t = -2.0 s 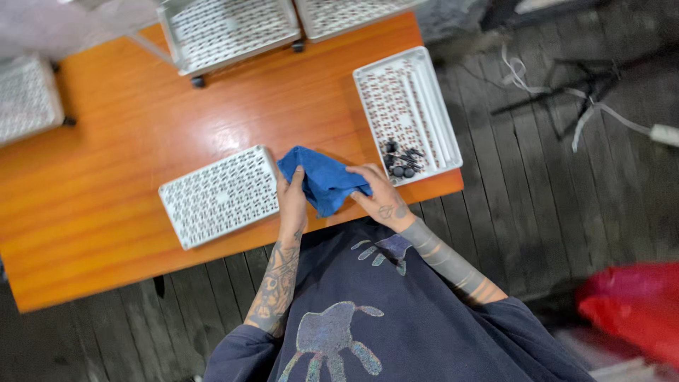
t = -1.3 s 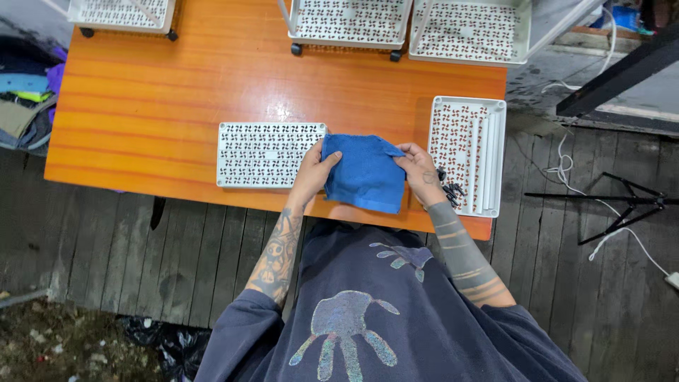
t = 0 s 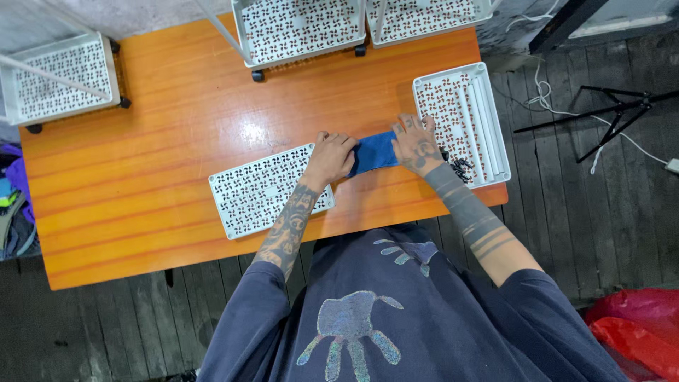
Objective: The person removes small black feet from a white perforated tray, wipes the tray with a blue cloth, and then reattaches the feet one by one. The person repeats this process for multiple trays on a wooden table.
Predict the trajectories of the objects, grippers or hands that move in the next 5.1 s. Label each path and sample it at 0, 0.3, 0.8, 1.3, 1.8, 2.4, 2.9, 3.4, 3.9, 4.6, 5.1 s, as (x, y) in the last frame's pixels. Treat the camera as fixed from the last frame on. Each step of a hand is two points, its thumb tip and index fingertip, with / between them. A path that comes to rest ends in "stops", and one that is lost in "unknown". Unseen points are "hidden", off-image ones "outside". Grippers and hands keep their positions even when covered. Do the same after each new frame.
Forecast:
blue cloth: (375, 153) (380, 161) (466, 220) (480, 225) (482, 175) (422, 204) (401, 210) (385, 213) (375, 207) (393, 205) (385, 197)
small black peg foot: hidden hidden hidden hidden hidden hidden hidden hidden (353, 182) (346, 165) (354, 170)
left hand: (351, 156)/(355, 146) (378, 161)/(381, 146) (461, 207)/(454, 205) (458, 170)/(459, 164) (459, 178)/(459, 174) (392, 197)/(391, 186) (378, 202)/(384, 195) (358, 197)/(363, 188) (351, 167)/(350, 174) (342, 169)/(351, 154) (359, 178)/(368, 166)
right hand: (392, 143)/(393, 127) (390, 163)/(391, 154) (479, 217)/(479, 211) (503, 220)/(498, 216) (474, 173)/(488, 163) (412, 185)/(424, 173) (398, 179)/(405, 168) (381, 192)/(376, 180) (367, 172)/(367, 167) (385, 174)/(385, 161) (369, 177)/(379, 162)

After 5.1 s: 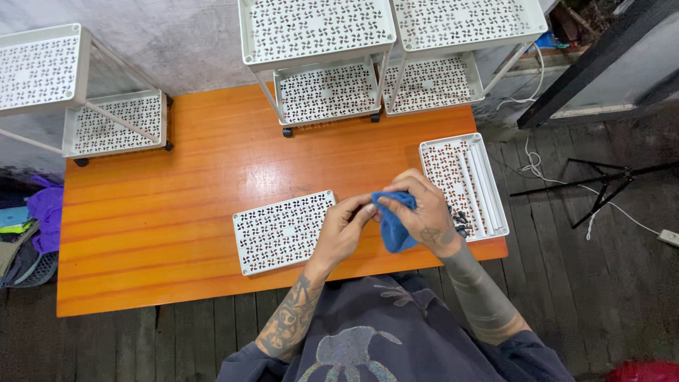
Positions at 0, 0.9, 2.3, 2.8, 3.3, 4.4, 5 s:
blue cloth: (395, 221) (399, 210) (385, 236) (396, 227) (386, 244) (363, 258) (362, 262)
small black peg foot: (367, 200) (379, 209) (365, 228) (356, 228) (338, 237) (337, 238) hidden
left hand: (372, 207)/(380, 198) (374, 212)/(384, 200) (365, 213)/(370, 219) (346, 229)/(347, 228) (336, 239)/(337, 234) stops
right hand: (382, 203)/(391, 192) (386, 204)/(393, 193) (381, 229)/(386, 217) (386, 215)/(389, 211) (380, 222)/(383, 220) (333, 234)/(343, 230) (336, 237)/(342, 232)

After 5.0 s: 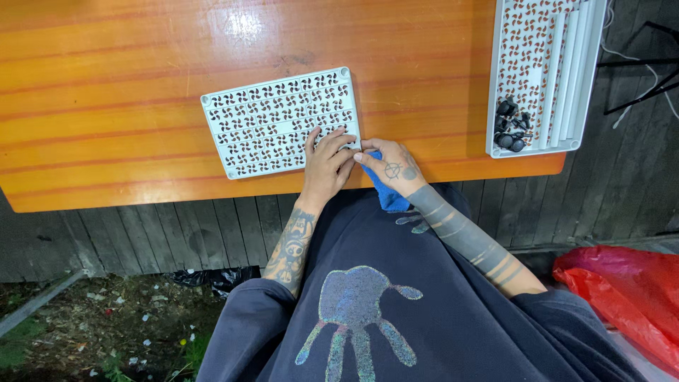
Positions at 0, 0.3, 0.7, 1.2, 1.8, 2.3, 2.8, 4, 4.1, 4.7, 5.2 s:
blue cloth: (386, 189) (385, 190) (384, 191) (393, 195) (551, 221) (602, 195) (633, 181) (559, 220) (565, 230) (556, 236) (543, 238)
white perforated tray: (283, 125) (284, 127) (290, 120) (301, 126) (338, 119) stops
small black peg foot: hidden hidden hidden hidden hidden hidden (590, 151) (525, 208) (531, 207) (495, 189) (482, 189)
left hand: (353, 160)/(355, 154) (353, 162)/(354, 156) (355, 162)/(358, 156) (365, 163)/(366, 143) (536, 169)/(559, 156) (519, 145)/(524, 139) (586, 159)/(594, 144) (517, 217)/(525, 216) (503, 213)/(521, 210) (476, 192)/(480, 188) (463, 190)/(464, 197)
right hand: (357, 156)/(362, 145) (355, 158)/(361, 148) (359, 157)/(368, 146) (391, 166)/(396, 151) (562, 208)/(565, 192) (612, 180)/(609, 166) (627, 174)/(641, 161) (550, 213)/(570, 199) (575, 191)/(597, 181) (544, 210)/(573, 210) (569, 200)/(559, 186)

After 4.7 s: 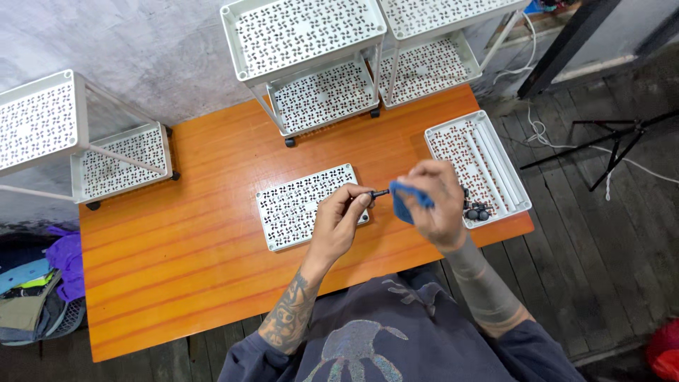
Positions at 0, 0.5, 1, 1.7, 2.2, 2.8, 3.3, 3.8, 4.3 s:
blue cloth: (408, 201) (414, 211) (424, 220) (383, 225) (405, 221) (396, 216) (400, 210) (408, 202) (398, 201)
small black peg foot: (379, 193) (379, 200) (380, 201) (366, 196) (364, 191) (369, 208) (373, 201) (380, 211) (370, 214)
left hand: (366, 196)/(373, 197) (366, 203)/(373, 210) (368, 203)/(373, 203) (363, 201)/(363, 187) (363, 200)/(368, 186) (371, 210)/(364, 203) (369, 207)/(372, 200) (369, 208)/(369, 232) (360, 210)/(359, 234)
right hand: (398, 190)/(401, 180) (408, 181)/(404, 178) (407, 185)/(405, 181) (379, 204)/(380, 201) (394, 201)/(399, 192) (380, 204)/(389, 194) (384, 204)/(394, 190) (394, 199)/(404, 187) (381, 209)/(386, 193)

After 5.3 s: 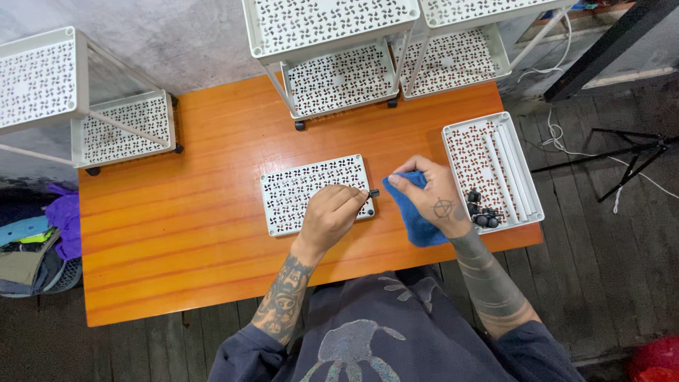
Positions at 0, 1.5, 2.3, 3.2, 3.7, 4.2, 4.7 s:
blue cloth: (416, 210) (379, 209) (380, 206) (380, 211) (496, 283) (561, 244) (548, 228)
small black peg foot: (372, 193) hidden hidden (368, 164) stops
left hand: (364, 198)/(364, 196) (356, 172)/(353, 168) (354, 172)/(353, 167) (357, 176)/(354, 162) (460, 211)/(464, 199) (469, 224)/(471, 216) (511, 218)/(514, 217)
right hand: (390, 180)/(394, 177) (354, 174)/(357, 167) (359, 172)/(359, 171) (373, 178)/(377, 172) (507, 275)/(506, 262) (576, 235)/(576, 224) (544, 212)/(548, 202)

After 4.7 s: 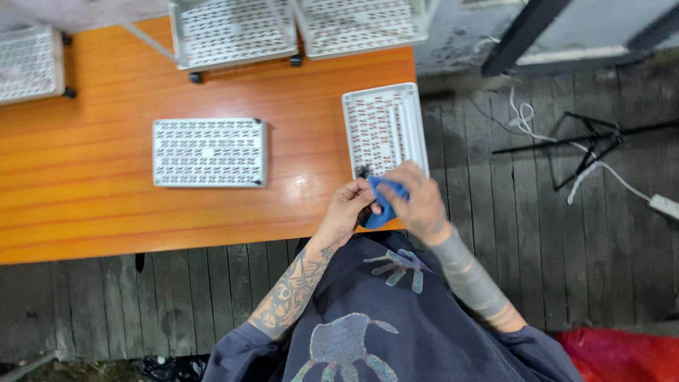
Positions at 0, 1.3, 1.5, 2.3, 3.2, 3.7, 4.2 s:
blue cloth: (385, 202) (189, 194) (212, 186) (229, 174) (70, 191) (94, 216) (133, 168)
small black peg foot: hidden hidden (214, 172) (163, 158) (109, 143) (85, 137) (158, 152)
left hand: (375, 189)/(380, 189) (193, 171)/(204, 178) (199, 167)/(210, 173) (163, 171)/(149, 161) (107, 157)/(116, 164) (73, 137)/(87, 130) (154, 158)/(167, 138)
right hand: (385, 185)/(389, 175) (203, 194)/(176, 183) (214, 172)/(197, 161) (207, 141)/(211, 136) (79, 198)/(47, 180) (93, 189)/(92, 170) (127, 153)/(115, 137)

